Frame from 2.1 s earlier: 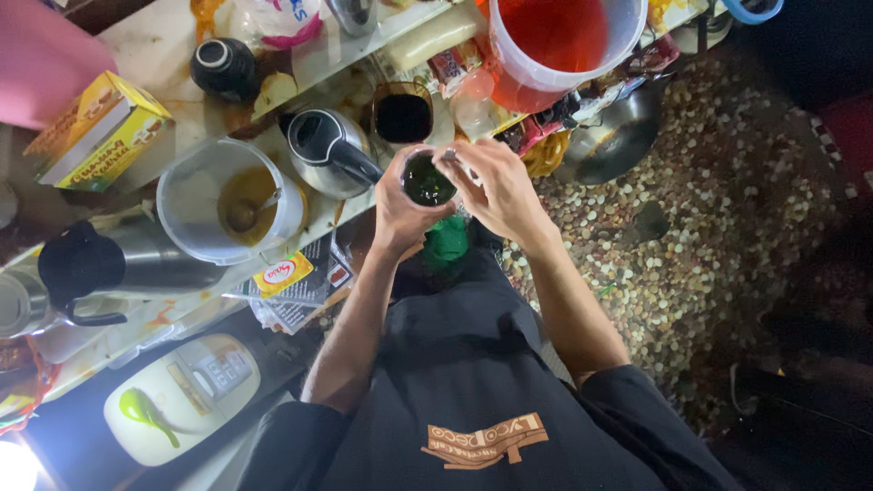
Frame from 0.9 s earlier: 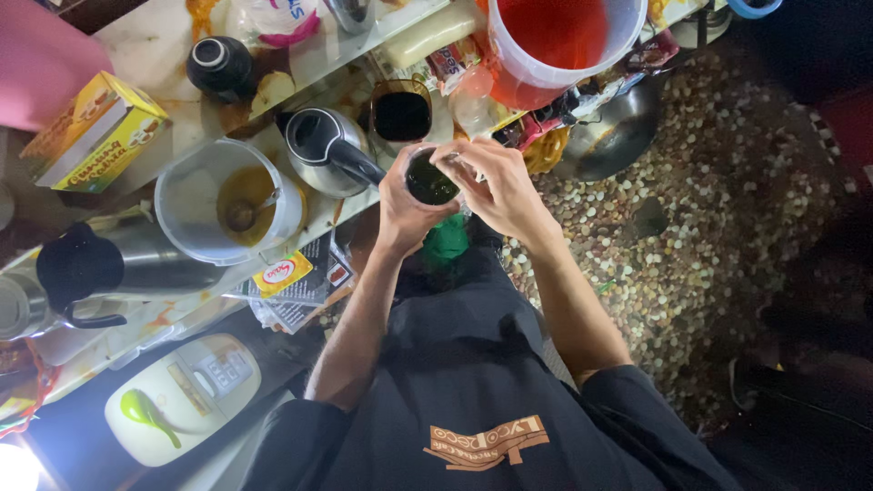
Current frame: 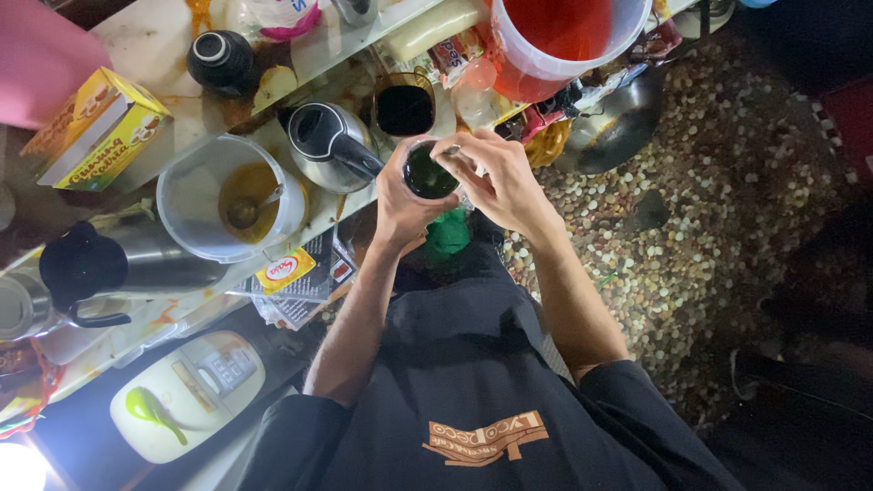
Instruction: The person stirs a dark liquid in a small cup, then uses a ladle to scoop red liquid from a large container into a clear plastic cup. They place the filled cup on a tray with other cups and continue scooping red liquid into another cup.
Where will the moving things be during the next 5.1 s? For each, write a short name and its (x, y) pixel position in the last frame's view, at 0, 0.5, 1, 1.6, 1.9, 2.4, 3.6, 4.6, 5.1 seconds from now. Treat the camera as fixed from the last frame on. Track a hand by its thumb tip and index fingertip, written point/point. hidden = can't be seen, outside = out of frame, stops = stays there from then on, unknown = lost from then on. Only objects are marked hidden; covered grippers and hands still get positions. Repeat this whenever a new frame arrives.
plastic cup of dark green drink: (430, 170) (428, 170) (425, 170) (421, 170) (421, 170) (414, 169) (413, 171) (443, 152) (473, 123)
long metal spoon: (449, 153) (443, 148) (439, 151) (438, 146) (437, 150) (429, 155) (429, 142) (510, 123) (558, 93)
left hand: (462, 193)/(437, 140) (457, 194)/(431, 140) (454, 194)/(427, 142) (450, 194)/(425, 143) (448, 193)/(422, 142) (446, 191)/(421, 141) (445, 191)/(417, 142) (474, 170)/(447, 125) (502, 140)/(474, 97)
right hand: (442, 160)/(441, 151) (438, 161)/(433, 152) (435, 160)/(430, 148) (434, 161)/(426, 149) (432, 156)/(423, 145) (420, 161)/(413, 151) (424, 151)/(417, 144) (542, 120)/(541, 115) (585, 86)/(584, 79)

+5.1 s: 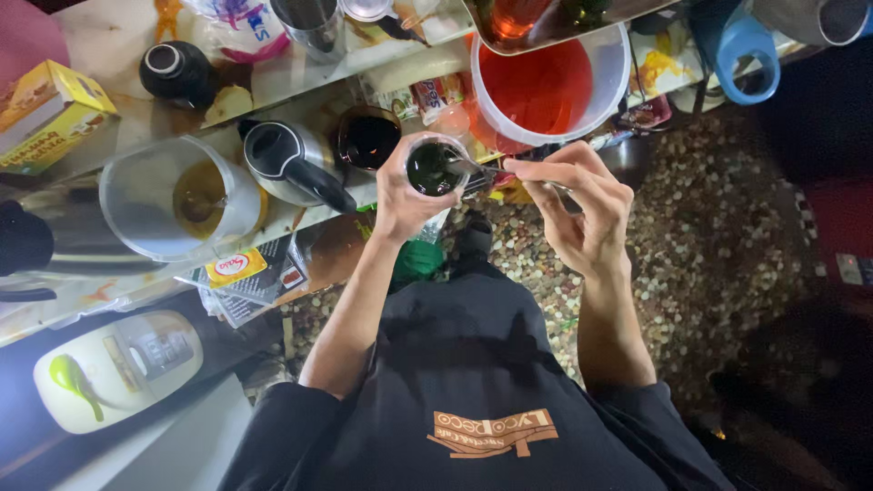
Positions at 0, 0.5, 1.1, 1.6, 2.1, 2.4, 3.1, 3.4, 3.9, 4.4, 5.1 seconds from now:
plastic cup of dark green drink: (436, 168) (397, 197) (372, 204) (425, 176) (562, 134) (615, 107) outside outside outside outside outside
long metal spoon: (502, 170) (453, 136) (389, 127) hidden hidden hidden hidden hidden hidden hidden hidden
left hand: (462, 189)/(441, 143) (422, 210)/(390, 168) (398, 214)/(363, 176) (465, 196)/(429, 143) (606, 174)/(584, 97) (652, 155)/(625, 44) (553, 89)/(552, 95) (600, 126)/(596, 105) (605, 91)/(596, 68) (570, 85)/(567, 85) (556, 53)/(573, 51)
right hand: (529, 169)/(526, 165) (479, 133)/(472, 126) (379, 130)/(373, 118) (462, 186)/(449, 139) (549, 174)/(594, 99) (598, 125)/(651, 65) outside outside outside (609, 4)/outside (592, 21)/outside

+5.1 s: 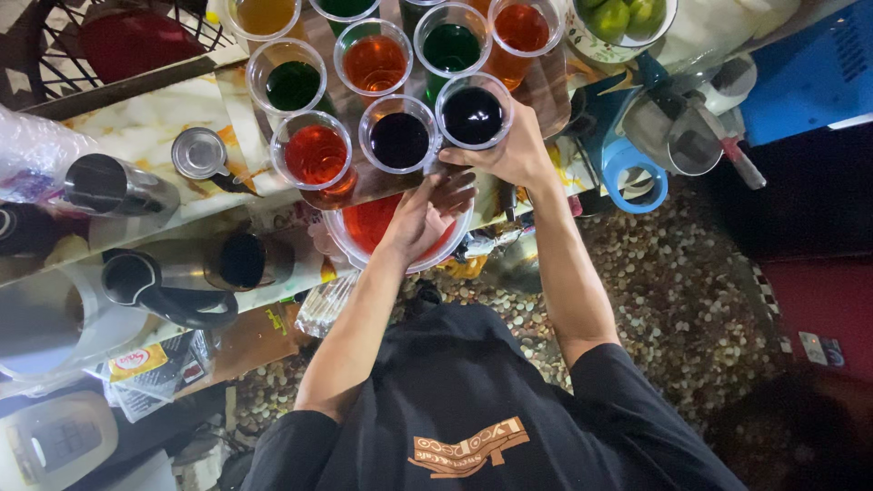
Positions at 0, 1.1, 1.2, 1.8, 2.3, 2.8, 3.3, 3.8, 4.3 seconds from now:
plastic cup of dark green drink: (475, 115) (471, 113) (470, 112) (469, 110) (471, 110) (455, 109) stops
left hand: (432, 173)/(454, 168) (434, 171)/(458, 169) (432, 171)/(456, 169) (431, 170)/(457, 169) (422, 165)/(459, 166) (423, 166)/(452, 171) (431, 172)/(451, 173) (411, 194)/(417, 191) (314, 182)/(296, 176)
right hand: (443, 158)/(465, 87) (442, 160)/(455, 98) (442, 160)/(452, 96) (444, 162)/(452, 96) (452, 170)/(467, 84) (496, 172)/(490, 150) (495, 168)/(486, 153) (558, 131)/(573, 111) (544, 104)/(571, 82)

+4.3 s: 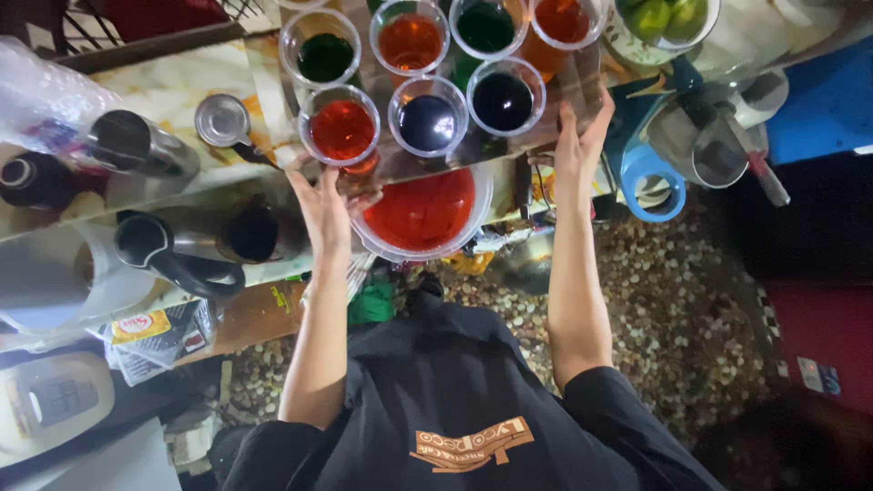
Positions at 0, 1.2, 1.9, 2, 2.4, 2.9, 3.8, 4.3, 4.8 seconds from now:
metal tray of drinks: (436, 68) (437, 65) (421, 49) (420, 49) (418, 52) (413, 47) (405, 45) (378, 98) (378, 98)
left hand: (332, 161)/(314, 154) (328, 139)/(318, 118) (314, 133)/(306, 115) (312, 131)/(308, 112) (314, 140)/(289, 122) (304, 123)/(280, 100) (304, 127)/(290, 106) (321, 178)/(300, 149) (238, 246)/(251, 235)
right hand: (570, 103)/(600, 82) (564, 94)/(595, 64) (552, 81)/(583, 49) (551, 80)/(581, 50) (551, 83)/(580, 54) (548, 75)/(577, 46) (543, 55)/(583, 24) (452, 170)/(449, 163) (303, 232)/(309, 228)

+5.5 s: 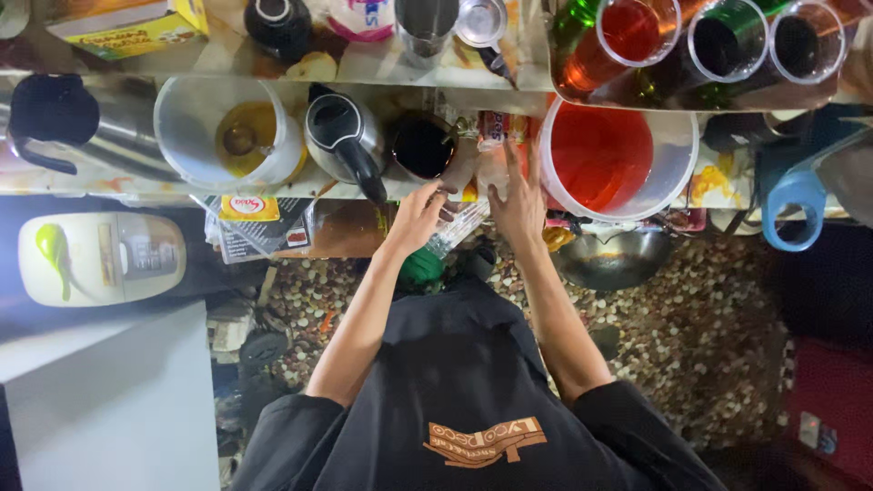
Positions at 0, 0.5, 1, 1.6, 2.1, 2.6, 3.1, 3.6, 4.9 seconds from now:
empty clear plastic cup: (496, 169) (495, 166) (492, 176) (444, 198) (417, 190) (462, 197) (479, 169) (481, 170) hidden
left hand: (446, 190)/(456, 187) (459, 192)/(463, 189) (457, 176)/(464, 202) (430, 181)/(449, 177) (439, 215)/(411, 166) (464, 226)/(448, 158) (452, 206)/(452, 188) (450, 205)/(448, 185) (285, 193)/(259, 164)
right hand: (492, 189)/(508, 137) (488, 168)/(496, 114) (487, 203)/(499, 158) (443, 259)/(457, 233) (445, 201)/(458, 165) (453, 222)/(482, 159) (452, 179)/(503, 135) (457, 184)/(510, 135) (275, 147)/(259, 131)

